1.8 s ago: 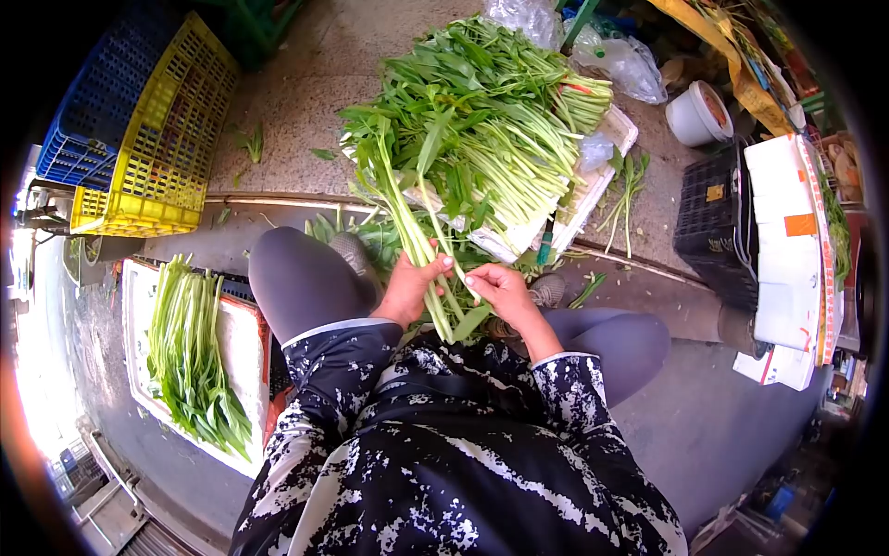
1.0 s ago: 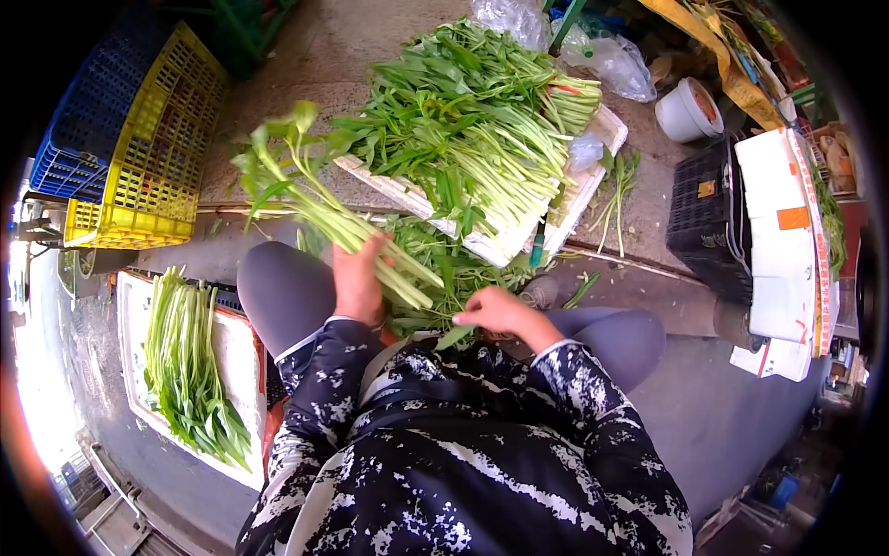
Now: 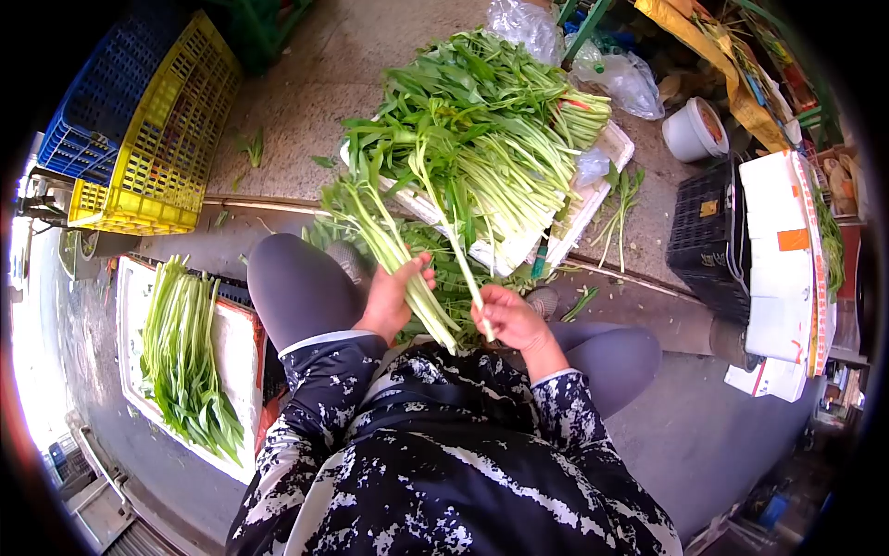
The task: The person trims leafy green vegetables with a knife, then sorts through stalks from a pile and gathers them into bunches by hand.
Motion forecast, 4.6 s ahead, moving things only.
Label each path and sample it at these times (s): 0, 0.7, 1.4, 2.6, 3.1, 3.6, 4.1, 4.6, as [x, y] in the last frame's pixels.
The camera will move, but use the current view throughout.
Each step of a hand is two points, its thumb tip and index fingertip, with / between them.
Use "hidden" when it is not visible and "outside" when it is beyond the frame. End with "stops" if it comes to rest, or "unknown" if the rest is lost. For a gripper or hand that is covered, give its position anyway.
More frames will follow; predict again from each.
handful of trimmed water spinach: [392, 253] [399, 257] [408, 259] [373, 246] [384, 242] [384, 239] [377, 244] [409, 246]
water spinach stalk: [447, 234] [424, 239] [438, 249] hidden hidden hidden hidden hidden
water spinach stalk: hidden hidden hidden hidden [487, 206] [484, 208] [481, 210] [416, 232]
left hand: [418, 260]/[409, 248] [438, 281]/[430, 264] [443, 286]/[430, 262] [398, 245]/[397, 234] [411, 247]/[407, 239] [416, 250]/[408, 236] [408, 250]/[400, 243] [443, 268]/[441, 256]
right hand: [483, 310]/[478, 304] [437, 257]/[434, 258] [450, 219]/[455, 225] [511, 232]/[515, 228] [529, 226]/[529, 226] [579, 212]/[585, 211] [534, 246]/[543, 240] [458, 269]/[455, 277]

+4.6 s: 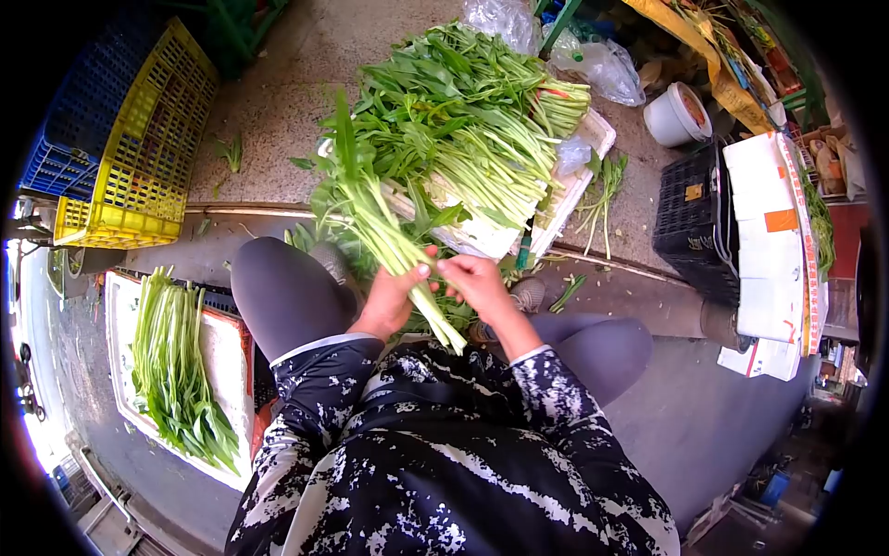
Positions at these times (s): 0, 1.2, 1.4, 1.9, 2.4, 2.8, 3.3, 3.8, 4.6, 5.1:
handful of trimmed water spinach: [389, 243] [365, 250] [382, 255] [383, 238] [391, 239] [396, 240] [399, 241] [399, 241] [391, 218] [346, 246]
water spinach stalk: hidden [462, 224] [444, 235] [402, 237] hidden hidden hidden hidden hidden hidden
left hand: [424, 264]/[422, 252] [391, 246]/[391, 245] [413, 258]/[411, 253] [422, 275]/[420, 259] [425, 283]/[420, 263] [426, 282]/[421, 264] [429, 287]/[428, 266] [428, 282]/[425, 264] [415, 270]/[405, 252] [385, 256]/[374, 244]
right hand: [440, 264]/[438, 273] [509, 264]/[492, 268] [476, 282]/[461, 280] [451, 270]/[449, 255] [428, 214]/[421, 198] [491, 163]/[491, 160] [459, 178]/[449, 165] [433, 200]/[434, 189] [486, 194]/[503, 218] [480, 209]/[499, 182]

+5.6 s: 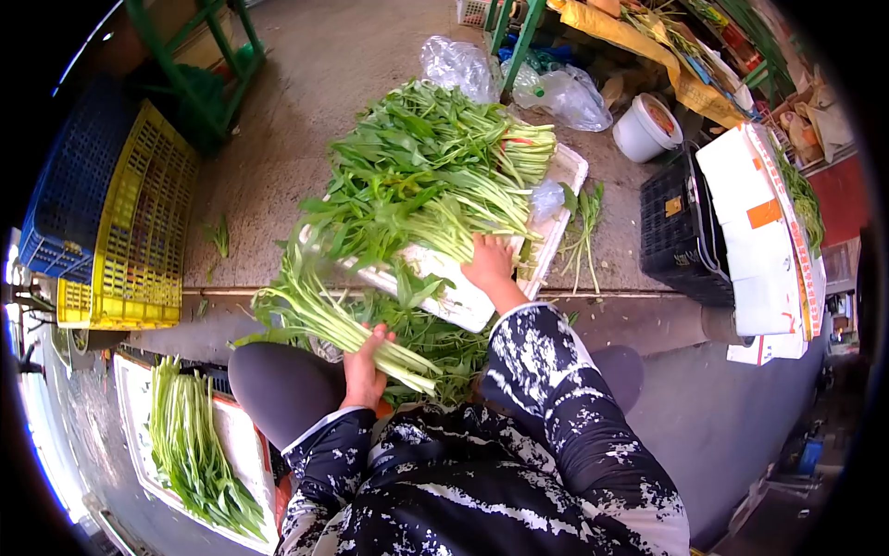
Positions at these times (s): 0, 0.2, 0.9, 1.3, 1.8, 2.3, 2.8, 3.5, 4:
handful of trimmed water spinach: [338, 322] [342, 325] [351, 312] [350, 312] [332, 282] [405, 207] [393, 230] [363, 262] [368, 268]
loose pile of water spinach: [417, 202] [425, 196] [419, 189] [419, 189] [426, 206] [437, 211] [409, 204] [388, 226] [390, 227]
left hand: [380, 332]/[367, 324] [384, 332]/[370, 325] [390, 323]/[378, 318] [389, 324]/[376, 318] [391, 301]/[381, 298] [456, 235]/[444, 226] [441, 257]/[428, 246] [410, 281]/[398, 273] [411, 286]/[409, 270]
right hand: [461, 265]/[481, 231] [473, 234]/[485, 218] [493, 172]/[491, 167] [442, 227]/[444, 183] [482, 169]/[499, 175] [473, 195]/[488, 179] [444, 256]/[448, 219] [422, 211]/[439, 198] [414, 227]/[426, 222]

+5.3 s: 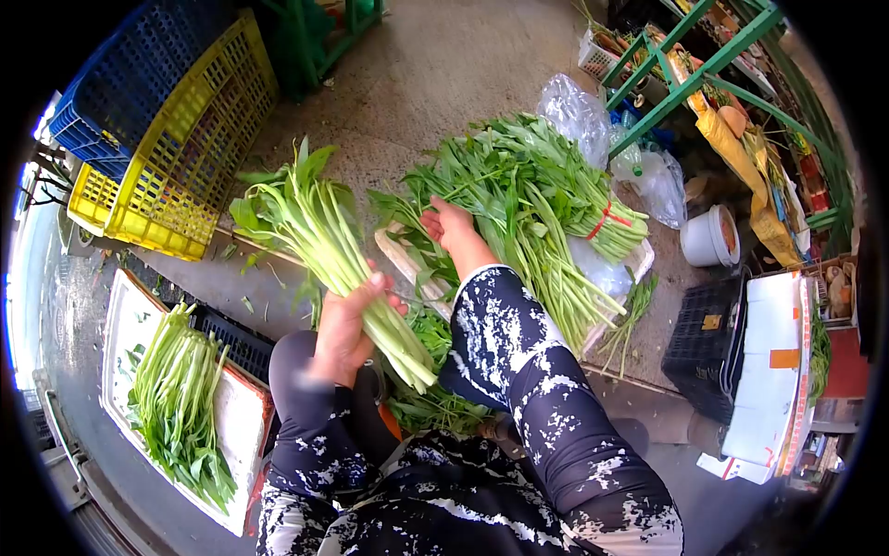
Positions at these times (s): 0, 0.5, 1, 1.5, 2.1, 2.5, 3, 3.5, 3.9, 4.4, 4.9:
handful of trimmed water spinach: [338, 264] [364, 270] [379, 273] [406, 365] [418, 360] [428, 363] [422, 365] [430, 365] [430, 377] [449, 376] [437, 369]
thin leafy water spinach stalk: [417, 222] [504, 253] [605, 303] hidden hidden hidden hidden hidden hidden hidden hidden
water spinach stalk: hidden hidden hidden hidden [490, 322] [452, 364] [445, 367] hidden hidden hidden hidden
water spinach stalk: hidden hidden hidden hidden hidden hidden hidden hidden [551, 277] [482, 346] [455, 366]
left hand: [379, 278]/[373, 262] [407, 295]/[399, 279] [419, 304]/[412, 289] [440, 374]/[427, 362] [447, 365]/[441, 357] [461, 374]/[467, 368] [452, 373]/[455, 367] [456, 373]/[453, 359] [445, 370]/[451, 361] [477, 390]/[477, 379] [463, 377]/[464, 367]
right hand: [431, 198]/[430, 204] [481, 290]/[473, 290] [567, 355]/[556, 344] [461, 405]/[465, 412] [518, 372]/[524, 366] [483, 415]/[490, 408] [476, 413]/[480, 404] [542, 367]/[545, 364] [564, 323]/[567, 320] [486, 393]/[488, 387] [488, 416]/[489, 409]

